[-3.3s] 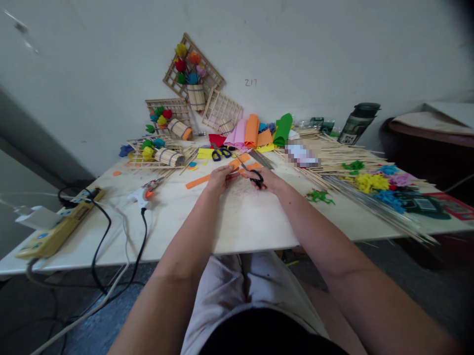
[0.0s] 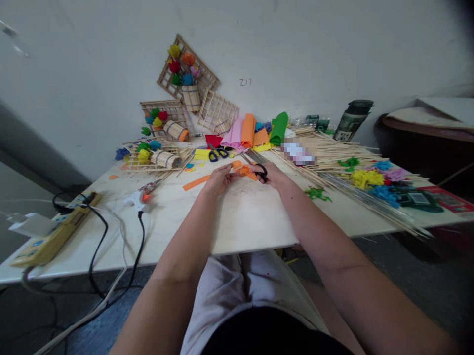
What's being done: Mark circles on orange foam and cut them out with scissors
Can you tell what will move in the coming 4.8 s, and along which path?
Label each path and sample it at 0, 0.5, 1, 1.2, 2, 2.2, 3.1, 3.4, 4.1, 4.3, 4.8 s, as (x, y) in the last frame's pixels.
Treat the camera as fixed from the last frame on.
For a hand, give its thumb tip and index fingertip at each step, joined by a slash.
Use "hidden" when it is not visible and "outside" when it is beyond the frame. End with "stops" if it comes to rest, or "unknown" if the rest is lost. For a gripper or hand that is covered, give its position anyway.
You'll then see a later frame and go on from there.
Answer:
orange foam strip: (238, 166) (226, 156) (242, 168) hidden hidden hidden hidden hidden hidden hidden hidden
long orange foam strip: (198, 181) (198, 181) (198, 181) (198, 181) (204, 173) (203, 172) (222, 163) (222, 165) (220, 171) (224, 172) (229, 175)
left hand: (233, 166)/(235, 164) (223, 161)/(224, 157) (242, 172)/(241, 167) (242, 178)/(240, 171) (206, 177)/(197, 177) (205, 176)/(200, 178) (224, 167)/(224, 175) (225, 168)/(225, 175) (226, 168)/(224, 173) (230, 170)/(227, 175) (235, 172)/(233, 179)
right hand: (247, 165)/(252, 171) (249, 176)/(257, 174) (251, 171)/(258, 172) (250, 168)/(256, 170) (247, 175)/(254, 178) (247, 174)/(254, 178) (244, 174)/(249, 178) (244, 177)/(250, 181) stops

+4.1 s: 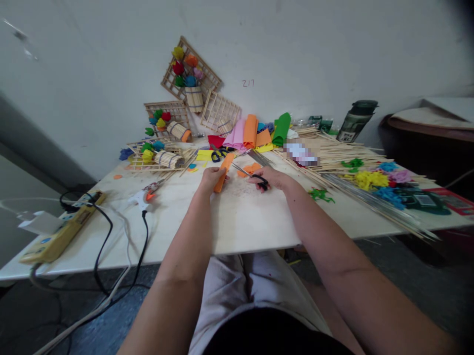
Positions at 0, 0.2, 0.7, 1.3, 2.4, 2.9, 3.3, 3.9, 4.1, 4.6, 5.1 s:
long orange foam strip: (224, 172) (228, 173) (232, 175) (232, 174) (236, 163) (238, 165) (240, 166) (240, 168) (240, 168) (231, 163) (231, 163)
left hand: (228, 169)/(227, 173) (232, 170)/(230, 175) (238, 173)/(235, 179) (237, 173)/(234, 176) (226, 167)/(227, 166) (228, 168)/(229, 167) (231, 167)/(231, 167) (232, 169)/(234, 169) (232, 169)/(234, 169) (224, 167)/(224, 165) (226, 167)/(227, 164)
right hand: (247, 181)/(254, 184) (245, 180)/(255, 184) (244, 180)/(253, 183) (244, 177)/(251, 181) (246, 170)/(251, 174) (247, 166)/(252, 173) (248, 165)/(253, 173) (249, 168)/(254, 173) (248, 169)/(255, 175) (248, 167)/(253, 176) (246, 170)/(249, 178)

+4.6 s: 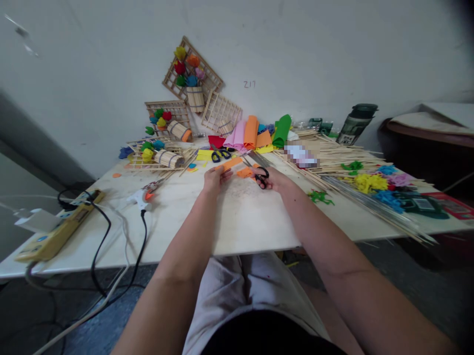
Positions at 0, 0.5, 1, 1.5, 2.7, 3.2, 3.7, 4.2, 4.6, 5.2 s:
long orange foam strip: (232, 164) (233, 163) (237, 163) (237, 164) (239, 163) (240, 166) (240, 168) (240, 169) (233, 163) (237, 164)
left hand: (224, 167)/(224, 166) (226, 167)/(227, 165) (230, 168)/(231, 167) (232, 168)/(233, 167) (228, 169)/(230, 167) (231, 171)/(233, 170) (232, 172)/(235, 170) (234, 172)/(235, 171) (229, 169)/(229, 168) (233, 169)/(233, 167)

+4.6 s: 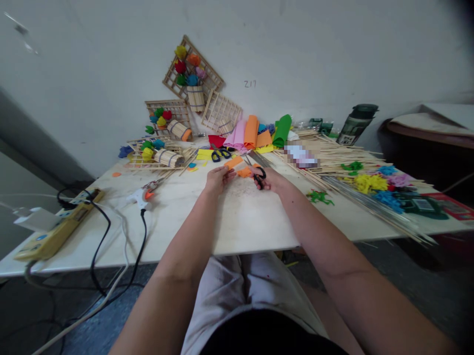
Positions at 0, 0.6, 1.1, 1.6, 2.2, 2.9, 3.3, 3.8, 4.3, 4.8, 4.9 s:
black-handled scissors: (256, 174) (251, 174) (250, 174) (251, 174) (251, 174) (259, 175) (260, 176) (263, 172) (271, 164) stops
long orange foam strip: (233, 163) (237, 163) (238, 164) (238, 163) (238, 163) (244, 169) (244, 170) hidden hidden hidden hidden
pile of orange foam pieces: (246, 173) (246, 173) (246, 173) (246, 173) (246, 173) (246, 173) (246, 173) (246, 173) (258, 170) (262, 170) (256, 170)
left hand: (229, 168)/(230, 167) (233, 168)/(233, 166) (234, 169)/(235, 168) (234, 169)/(235, 168) (232, 169)/(234, 168) (233, 167)/(233, 167) (229, 168)/(231, 167) (230, 167)/(231, 168) (255, 179)/(250, 167) (264, 175)/(260, 170) (258, 172)/(257, 171)
right hand: (248, 167)/(251, 176) (242, 172)/(244, 179) (242, 172)/(243, 178) (241, 174)/(244, 179) (241, 173)/(244, 178) (248, 168)/(253, 175) (247, 172)/(254, 177) (251, 169)/(257, 172) (262, 161)/(265, 161) stops

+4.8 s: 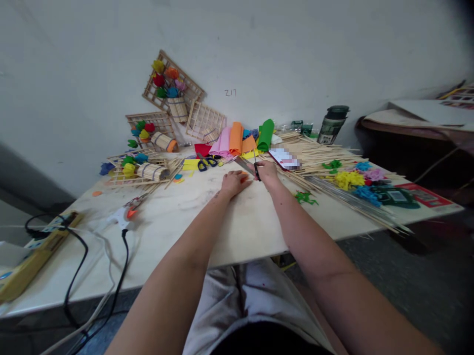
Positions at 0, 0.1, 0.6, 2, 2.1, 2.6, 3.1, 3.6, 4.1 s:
black-handled scissors: (256, 169) (256, 169) (250, 174) (246, 177) (246, 177) (244, 177) (242, 177) (243, 176) (245, 172)
pile of orange foam pieces: (243, 178) (237, 179) (210, 180) (192, 187) stops
small orange foam piece: hidden hidden (232, 177) (227, 177) (227, 177) (225, 176) (223, 172) (220, 170) (231, 179)
left hand: (251, 181)/(247, 176) (245, 178)/(244, 177) (215, 179)/(214, 178) (237, 182)/(236, 178) (229, 182)/(228, 181) (220, 175)/(219, 176) (225, 179)/(225, 175) (227, 172)/(224, 171) (235, 177)/(229, 174)
right hand: (248, 166)/(250, 166) (247, 166)/(250, 167) (240, 172)/(246, 173) (238, 178)/(244, 176) (238, 178)/(243, 177) (237, 180)/(242, 178) (234, 180)/(238, 179) (235, 179)/(240, 177) (234, 175)/(241, 170)

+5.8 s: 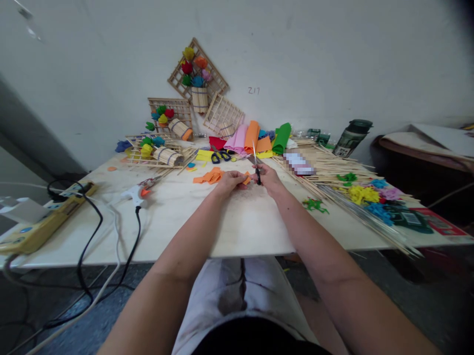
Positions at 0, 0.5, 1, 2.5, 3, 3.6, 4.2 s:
black-handled scissors: (258, 171) (254, 177) (252, 179) stops
small orange foam piece: (247, 178) (239, 172) (236, 170) stops
left hand: (251, 175)/(246, 179) (242, 168)/(238, 173) (238, 166)/(235, 171) stops
right hand: (249, 174)/(253, 167) (245, 173)/(247, 179) (245, 176)/(247, 182) stops

